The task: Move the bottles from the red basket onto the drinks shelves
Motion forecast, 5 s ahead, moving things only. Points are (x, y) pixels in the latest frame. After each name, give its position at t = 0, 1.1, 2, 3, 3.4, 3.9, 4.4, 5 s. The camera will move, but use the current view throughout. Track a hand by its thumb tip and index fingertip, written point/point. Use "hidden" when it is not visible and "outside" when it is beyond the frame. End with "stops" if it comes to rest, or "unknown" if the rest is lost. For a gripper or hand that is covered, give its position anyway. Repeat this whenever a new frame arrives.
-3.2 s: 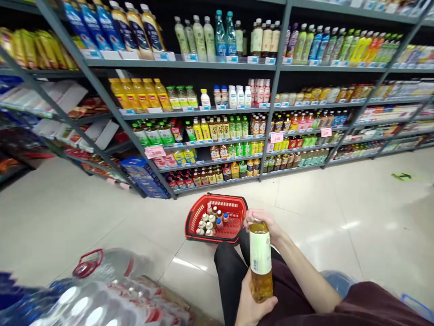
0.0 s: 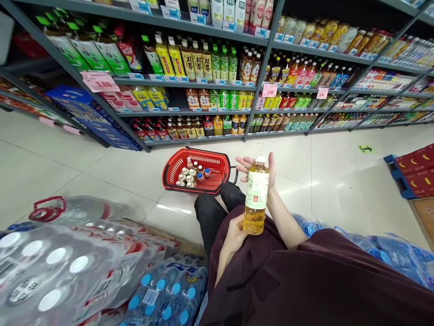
tea bottle with pale green label: (256, 197) (256, 191) (255, 192) (254, 191) (254, 194) (257, 188) (254, 187) (251, 187)
left hand: (259, 228)/(260, 215) (251, 217)/(247, 202) (249, 217)/(245, 202) (253, 217)/(249, 203) (254, 228)/(260, 216) (249, 215)/(243, 196) (246, 213)/(243, 201) (246, 216)/(239, 197)
right hand: (270, 151)/(247, 157) (273, 149)/(246, 153) (270, 148)/(243, 158) (269, 150)/(247, 155) (268, 155)/(251, 159) (269, 156)/(265, 161) (263, 155)/(260, 159) (258, 157)/(255, 160)

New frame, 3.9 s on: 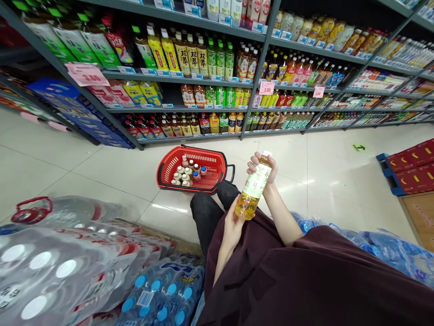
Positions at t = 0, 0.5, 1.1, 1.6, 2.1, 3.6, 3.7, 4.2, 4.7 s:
tea bottle with pale green label: (254, 187) (251, 185) (248, 186) (253, 190) (248, 191) (247, 186) stops
left hand: (245, 214)/(240, 195) (243, 212)/(239, 200) (243, 215)/(236, 196) (234, 214)/(244, 198) (226, 209)/(249, 208) (254, 217)/(238, 200) (253, 215)/(239, 201) (244, 210)/(240, 201) (244, 211)/(237, 200)
right hand: (266, 154)/(262, 160) (260, 153)/(256, 158) (255, 155)/(252, 158) (261, 156)/(259, 161) (260, 157)/(252, 157) (250, 154)/(239, 156) (250, 154)/(239, 156) (252, 154)/(241, 157) (247, 161)/(243, 160)

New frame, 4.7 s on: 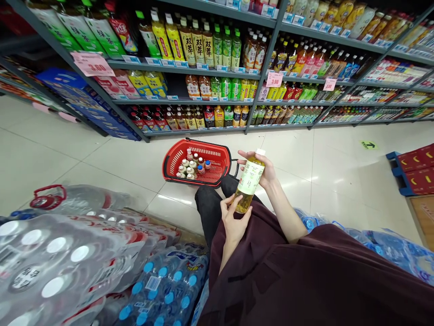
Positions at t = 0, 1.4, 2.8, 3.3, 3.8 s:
tea bottle with pale green label: (249, 182) (246, 185) (239, 193) (211, 161) (156, 97)
left hand: (249, 206)/(242, 195) (249, 206)/(239, 192) (238, 210)/(234, 197) unknown
right hand: (254, 156)/(249, 155) (240, 169)/(241, 160) (238, 180)/(246, 183) unknown

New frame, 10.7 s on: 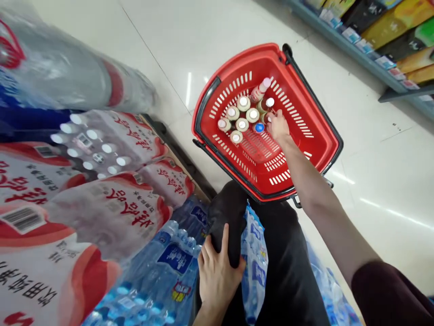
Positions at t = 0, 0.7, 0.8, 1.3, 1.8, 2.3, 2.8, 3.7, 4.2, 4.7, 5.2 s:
tea bottle with pale green label: (267, 118) outside outside outside outside hidden hidden hidden hidden outside hidden
left hand: (235, 251)/(224, 222) (244, 258)/(234, 235) (244, 262)/(234, 239) outside outside unknown
right hand: (271, 121)/(270, 115) outside outside unknown

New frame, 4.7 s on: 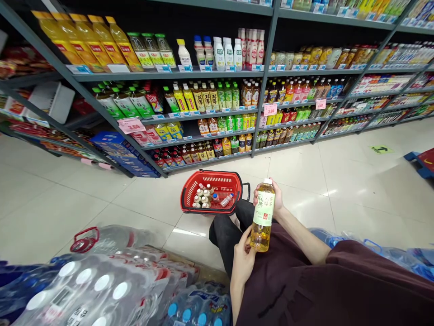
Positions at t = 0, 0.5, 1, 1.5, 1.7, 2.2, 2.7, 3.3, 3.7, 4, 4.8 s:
tea bottle with pale green label: (263, 216) (263, 219) (263, 223) (257, 225) (257, 225) (252, 217) (256, 218) (262, 221) (258, 216) (261, 218) (261, 219)
left hand: (258, 242)/(254, 224) (267, 249)/(258, 227) (269, 251)/(262, 229) (256, 249)/(263, 237) (255, 248)/(257, 226) (245, 238)/(240, 225) (248, 239)/(243, 226) (255, 244)/(250, 231) (250, 239)/(247, 224) (253, 244)/(254, 228) (253, 242)/(261, 246)
right hand: (269, 177)/(260, 189) (265, 177)/(254, 195) (263, 182)/(253, 194) (262, 187)/(256, 188) (262, 187)/(256, 188) (255, 185)/(250, 189) (259, 186)/(256, 189) (265, 192)/(260, 193) (261, 188)/(258, 190) (268, 186)/(265, 188) (270, 186)/(270, 189)

